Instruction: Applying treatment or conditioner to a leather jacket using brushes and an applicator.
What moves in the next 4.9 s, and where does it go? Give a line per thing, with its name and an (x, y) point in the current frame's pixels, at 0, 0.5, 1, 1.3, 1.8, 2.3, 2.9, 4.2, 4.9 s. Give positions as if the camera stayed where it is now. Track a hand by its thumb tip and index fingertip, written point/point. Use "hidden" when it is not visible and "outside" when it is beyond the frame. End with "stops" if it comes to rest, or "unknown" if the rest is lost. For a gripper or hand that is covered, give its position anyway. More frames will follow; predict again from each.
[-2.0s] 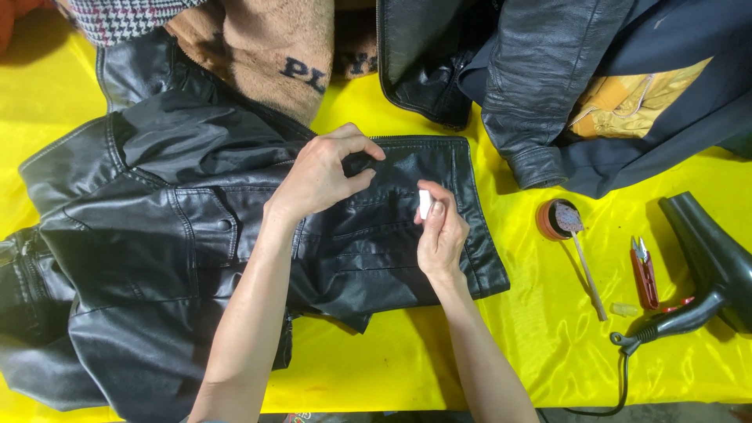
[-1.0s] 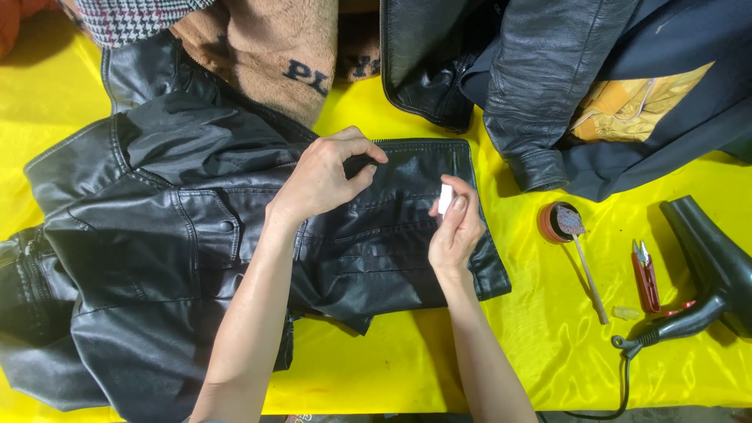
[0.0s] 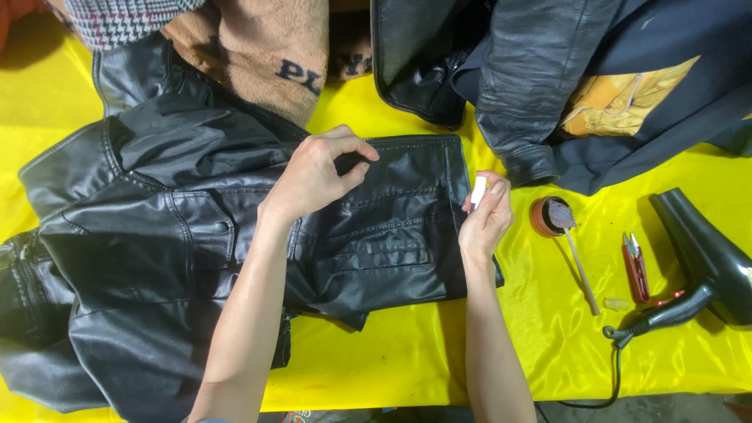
small white spray bottle: (478, 193) (476, 190) (474, 193) (470, 192) (459, 191) (457, 196) (448, 203) (413, 213) (415, 212)
left hand: (370, 172)/(377, 158) (368, 169)/(377, 155) (367, 172)/(376, 155) (367, 173)/(377, 156) (369, 171)/(376, 156) (368, 171)/(381, 138) (364, 181)/(383, 147) (373, 162)/(386, 149) (371, 167)/(382, 154)
right hand: (500, 186)/(481, 174) (497, 183)/(480, 173) (497, 185)/(476, 175) (492, 186)/(471, 174) (473, 185)/(458, 173) (473, 192)/(457, 178) (457, 202)/(448, 183) (426, 211)/(407, 193) (430, 208)/(410, 192)

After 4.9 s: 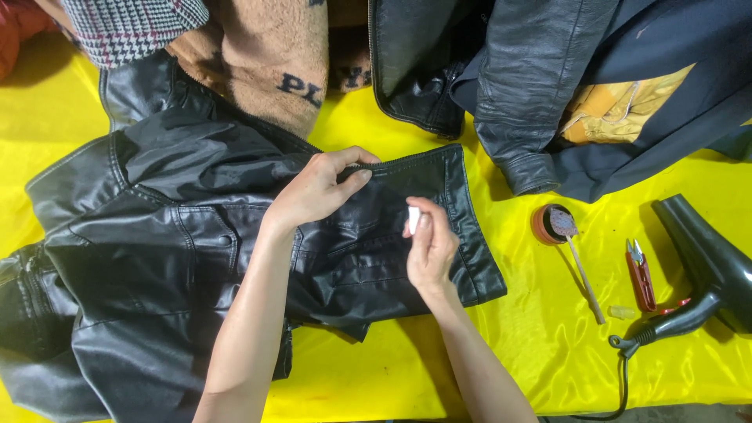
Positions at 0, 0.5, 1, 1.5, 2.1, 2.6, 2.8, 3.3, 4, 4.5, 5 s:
small white spray bottle: (414, 221) (445, 211) (457, 206) (447, 209) (471, 205) (474, 201) (438, 212) (412, 223) (421, 219) (454, 211) (479, 204)
right hand: (428, 217)/(408, 201) (462, 206)/(442, 192) (477, 200)/(457, 186) (465, 202)/(444, 192) (490, 194)/(474, 184) (493, 195)/(475, 181) (454, 205)/(435, 194) (418, 222)/(404, 204) (440, 215)/(415, 200) (479, 205)/(452, 188) (505, 198)/(479, 183)

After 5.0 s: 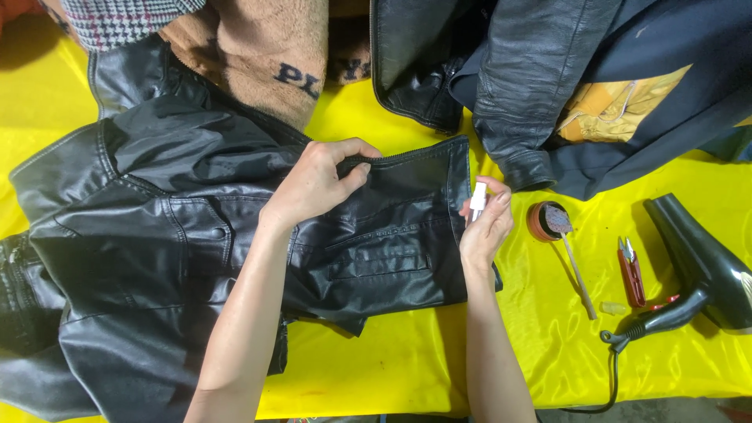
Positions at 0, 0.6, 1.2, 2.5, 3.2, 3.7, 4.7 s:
small white spray bottle: (478, 200) (482, 198) (413, 213) (447, 197) (411, 197) (425, 183) (477, 181)
left hand: (371, 175)/(380, 155) (371, 175)/(381, 155) (367, 167)/(373, 147) (367, 165)/(372, 144) stops
right hand: (505, 194)/(479, 179) (506, 196)/(485, 177) (428, 209)/(404, 194) (439, 198)/(442, 175) (400, 190)/(397, 181) (420, 173)/(416, 167) (474, 166)/(474, 162)

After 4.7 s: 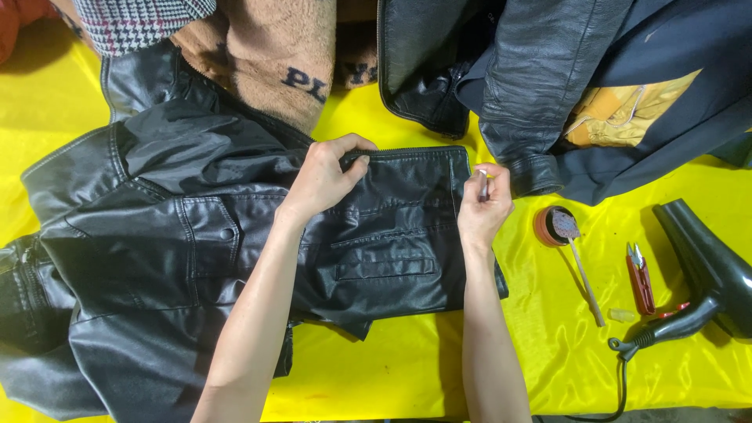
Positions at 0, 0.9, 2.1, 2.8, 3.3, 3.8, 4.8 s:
small white spray bottle: (483, 186) (395, 205) (479, 189) (413, 203) (402, 203) (609, 211) (632, 261)
right hand: (480, 171)/(480, 167) (386, 196)/(381, 190) (475, 175)/(475, 170) (402, 191)/(397, 186) (392, 194)/(398, 173) (612, 186)/(624, 173) (618, 243)/(655, 235)

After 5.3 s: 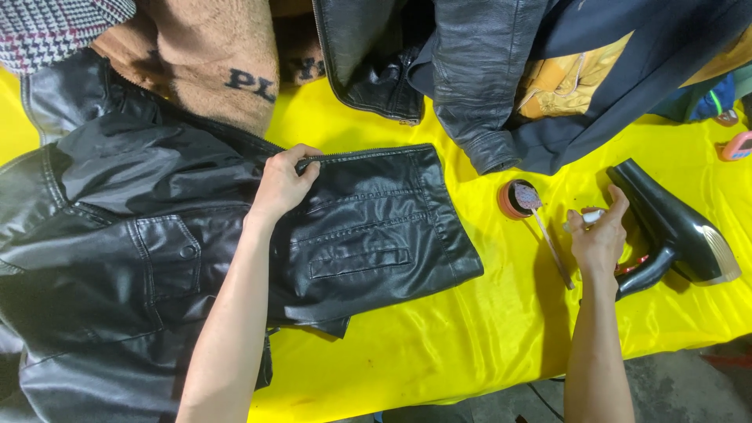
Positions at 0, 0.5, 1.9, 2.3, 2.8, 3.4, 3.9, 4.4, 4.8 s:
wooden stick applicator with purple pad: (544, 233) (544, 233) (385, 174) (369, 209) (408, 194) (410, 199) (439, 185) (432, 175) (394, 190)
left hand: (320, 164)/(322, 153) (318, 164)/(321, 153) (313, 151)/(320, 144) (310, 153)/(322, 147) (316, 157)/(319, 149) stops
right hand: (577, 213)/(610, 189) (585, 219)/(637, 196) (421, 193)/(409, 184) (410, 218)/(397, 215) (441, 209)/(430, 203) (446, 214)/(435, 210) (471, 200)/(461, 194) (461, 192)/(452, 186) (429, 203)/(418, 200)

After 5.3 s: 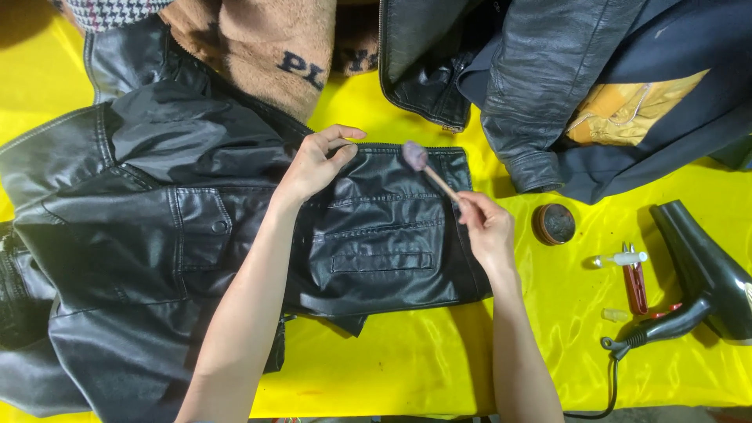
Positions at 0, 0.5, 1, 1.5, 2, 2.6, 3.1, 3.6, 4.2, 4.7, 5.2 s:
wooden stick applicator with purple pad: (437, 180) (405, 196) (393, 194) (455, 185) (452, 187) (458, 192) (461, 183) (417, 192) (472, 180) (490, 152) (550, 165)
left hand: (358, 148)/(365, 132) (357, 143)/(367, 131) (352, 142)/(366, 133) (359, 149)/(367, 125) (359, 150)/(366, 125) (356, 149)/(363, 124) (357, 151)/(364, 125) (358, 148)/(364, 123) (351, 138)/(357, 109) (342, 179)/(371, 146) (371, 161)/(384, 147)
right hand: (466, 204)/(456, 196) (438, 215)/(428, 210) (426, 217)/(416, 210) (483, 210)/(473, 204) (478, 213)/(472, 206) (488, 214)/(483, 205) (488, 209)/(480, 202) (448, 215)/(440, 211) (497, 208)/(493, 201) (471, 197)/(478, 190) (506, 202)/(513, 196)

